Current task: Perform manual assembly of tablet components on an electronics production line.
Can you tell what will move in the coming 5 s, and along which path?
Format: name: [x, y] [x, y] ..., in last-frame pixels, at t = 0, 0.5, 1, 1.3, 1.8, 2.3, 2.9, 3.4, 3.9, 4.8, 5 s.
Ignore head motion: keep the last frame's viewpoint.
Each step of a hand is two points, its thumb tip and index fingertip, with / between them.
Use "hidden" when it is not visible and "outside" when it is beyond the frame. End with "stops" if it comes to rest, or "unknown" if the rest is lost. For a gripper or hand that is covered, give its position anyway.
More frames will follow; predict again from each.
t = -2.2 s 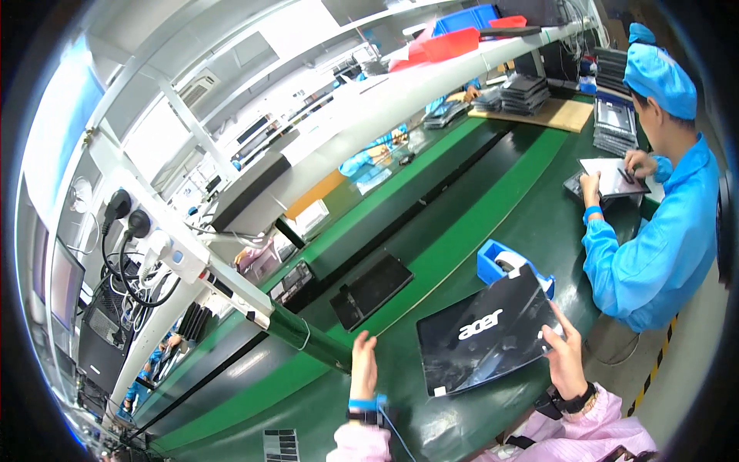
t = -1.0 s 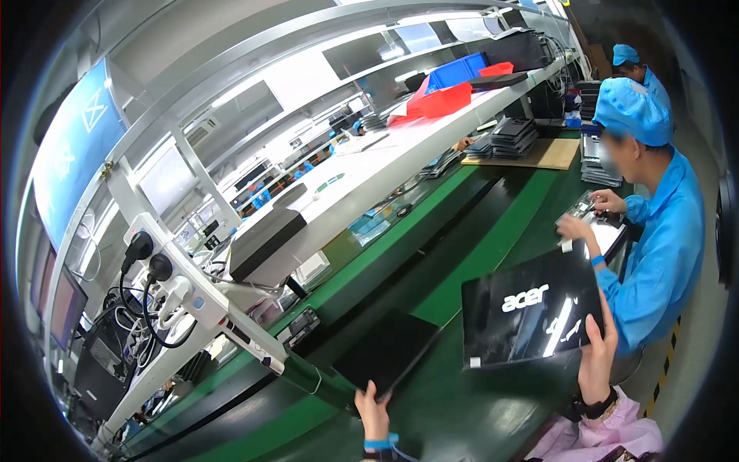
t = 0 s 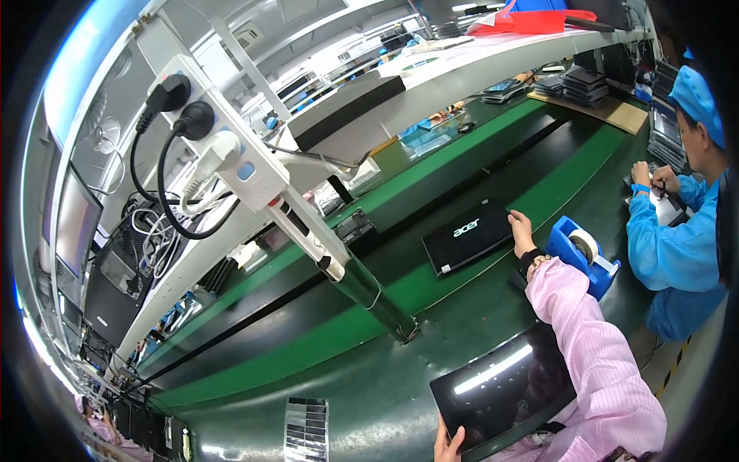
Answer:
black Acer tablet: [468, 237] [469, 261] stops
black Acer tablet: [503, 390] [509, 378] [512, 377] [508, 371] [522, 360] [526, 360] [516, 370] [527, 364] [523, 365] [528, 361] [528, 360]
left hand: [464, 429]/[459, 415] [467, 421]/[448, 401] [463, 419]/[447, 408] [456, 405]/[436, 378] [461, 386]/[446, 368] [460, 388]/[452, 376] [429, 406]/[445, 400] [422, 409]/[437, 400] stops
right hand: [510, 216]/[512, 210] [560, 334]/[562, 313] [578, 333]/[567, 312] [566, 330]/[557, 312] [577, 319]/[566, 304] [577, 323]/[566, 320] [614, 280]/[612, 278] [599, 268]/[602, 271] [608, 263]/[599, 264] [613, 275]/[621, 238] [613, 280]/[622, 247]

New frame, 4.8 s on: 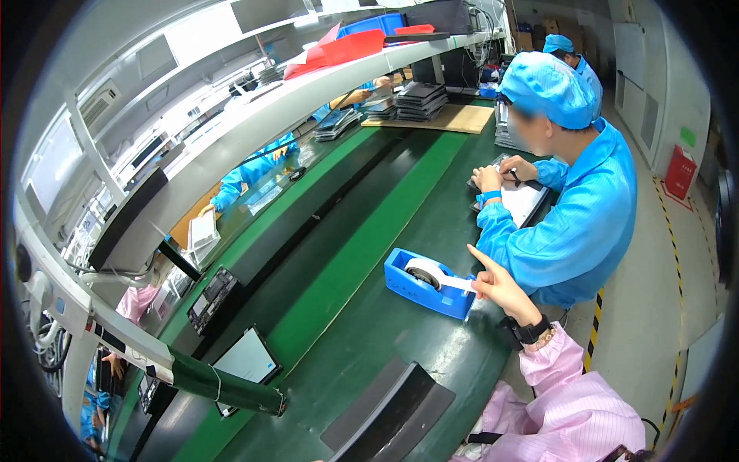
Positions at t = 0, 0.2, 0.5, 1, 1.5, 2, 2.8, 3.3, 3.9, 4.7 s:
black Acer tablet: [385, 417] [384, 417] [384, 415] [381, 417] [382, 425] [391, 424] [414, 409] [409, 409] [392, 407] [391, 405]
small piece of white tape: [464, 284] [466, 287] [470, 289] [482, 320] [412, 340] [411, 337] [382, 343] [431, 364] [414, 387] [409, 380]
left hand: outside outside outside outside/[318, 461] outside [401, 418]/[384, 403] [399, 411]/[393, 394] stops
right hand: [471, 287]/[470, 247] [473, 291]/[475, 254] [473, 291]/[483, 259] [484, 317]/[488, 283] [416, 376]/[421, 296] [418, 376]/[420, 296] [391, 354]/[369, 329] [438, 361]/[433, 360] [418, 389]/[418, 383] [412, 382]/[414, 354]

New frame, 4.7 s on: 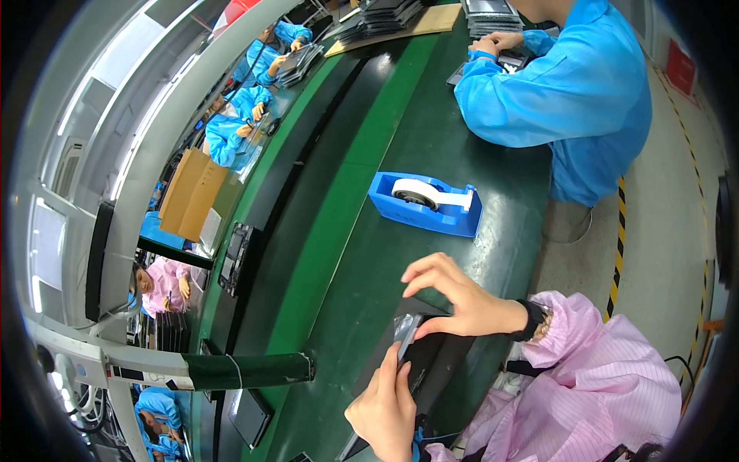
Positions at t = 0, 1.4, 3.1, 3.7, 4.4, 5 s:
black Acer tablet: [396, 364] [411, 367] [386, 377] [388, 371] [404, 348] [412, 341]
left hand: [406, 367]/[395, 350] [410, 367]/[366, 341] [343, 445]/[351, 419] [342, 447]/[340, 426] [367, 428]/[367, 414] [370, 419]/[369, 406]
right hand: [416, 334]/[411, 301] [458, 237]/[416, 261] [429, 304]/[423, 312] [421, 310]/[416, 315] [455, 216]/[454, 206] [453, 197]/[460, 194]

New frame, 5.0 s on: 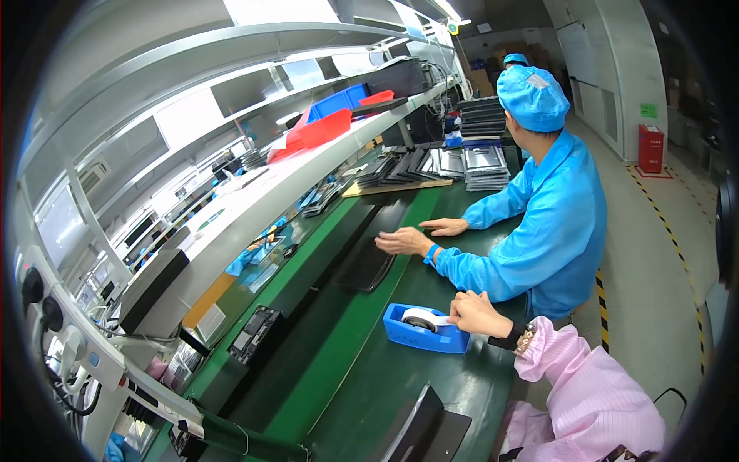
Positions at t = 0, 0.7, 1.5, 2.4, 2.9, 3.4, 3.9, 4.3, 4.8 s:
black Acer tablet: [413, 432] [416, 432] [411, 438] [409, 441] [404, 447] [402, 449] [396, 458] [408, 443] [395, 451]
small piece of white tape: hidden [456, 318] [459, 324] [470, 327] [470, 323] [481, 372] [421, 453] outside outside
right hand: [449, 321]/[454, 319] [457, 317]/[457, 317] [464, 324]/[461, 325] [472, 327]/[475, 318] [476, 328]/[477, 319] [480, 370]/[471, 368] [425, 449]/[422, 442] outside outside

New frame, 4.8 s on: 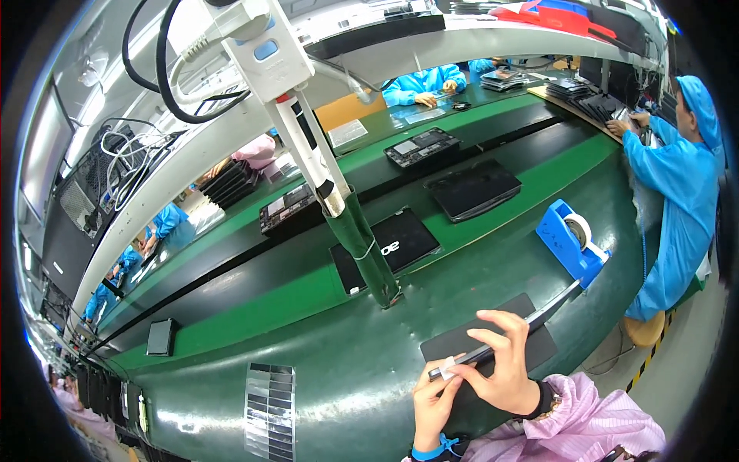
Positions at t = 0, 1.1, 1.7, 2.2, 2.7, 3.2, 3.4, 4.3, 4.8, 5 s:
black Acer tablet: [510, 335] [476, 362] [500, 384] [476, 345] [490, 329] [506, 170] [500, 157] [468, 188] [455, 201] [455, 201]
Acer tablet with lit screen: [389, 248] [389, 248] [389, 248] [389, 248] [389, 248] [318, 287] [313, 288] [268, 323] [310, 357] [331, 372]
dark gray foam pad: [375, 35] [375, 35] [375, 35] [375, 35] [375, 35] [375, 35] [375, 35] [375, 35] [610, 113] [550, 283]
small piece of white tape: hidden hidden [542, 322] [517, 291] [511, 265] [521, 116] hidden hidden hidden hidden
small piece of white tape: [447, 370] [413, 381] [448, 453] [433, 406] [454, 395] [467, 237] [483, 213] stops
left hand: [461, 378]/[460, 367] [426, 387]/[418, 360] [455, 428]/[440, 404] [448, 384]/[434, 357] [393, 371]/[397, 354] [280, 302]/[280, 310] [275, 303]/[276, 311] [252, 410]/[237, 397] [304, 433]/[277, 417] [321, 448]/[289, 430]
right hand: [461, 360]/[471, 339] [539, 293]/[558, 303] [571, 358]/[557, 339] [531, 351]/[535, 315] [548, 322]/[545, 293] [553, 166]/[549, 168] [538, 137]/[534, 144] [392, 62]/[393, 23] [661, 175]/[674, 140] [525, 337]/[523, 297]

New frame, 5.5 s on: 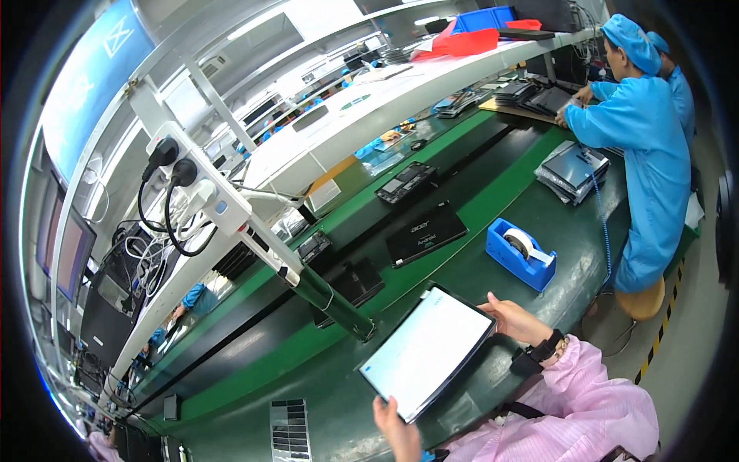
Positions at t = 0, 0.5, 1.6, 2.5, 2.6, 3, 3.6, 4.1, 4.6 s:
Acer tablet with lit screen: [426, 351] [441, 343] [254, 357] [241, 350] stops
black tablet with dark screen: [350, 289] [350, 289] [350, 289] [311, 314] [308, 319] [301, 326] [502, 292] [496, 316] [460, 331]
dark gray foam pad: [445, 370] [462, 364] [267, 372] hidden hidden hidden hidden hidden hidden
left hand: [395, 399]/[383, 392] [427, 392]/[406, 386] [361, 449]/[354, 445] [292, 324]/[295, 338] [292, 325]/[292, 339] [277, 345]/[267, 339] [306, 431]/[277, 424] [406, 364]/[383, 352] [396, 348]/[396, 332]
right hand: [488, 298]/[469, 313] [483, 316]/[481, 304] [279, 352]/[281, 350] [502, 349]/[478, 363] [519, 352]/[494, 363] [494, 360]/[473, 366] [479, 365]/[475, 352] [506, 327]/[509, 300] [514, 298]/[503, 298]

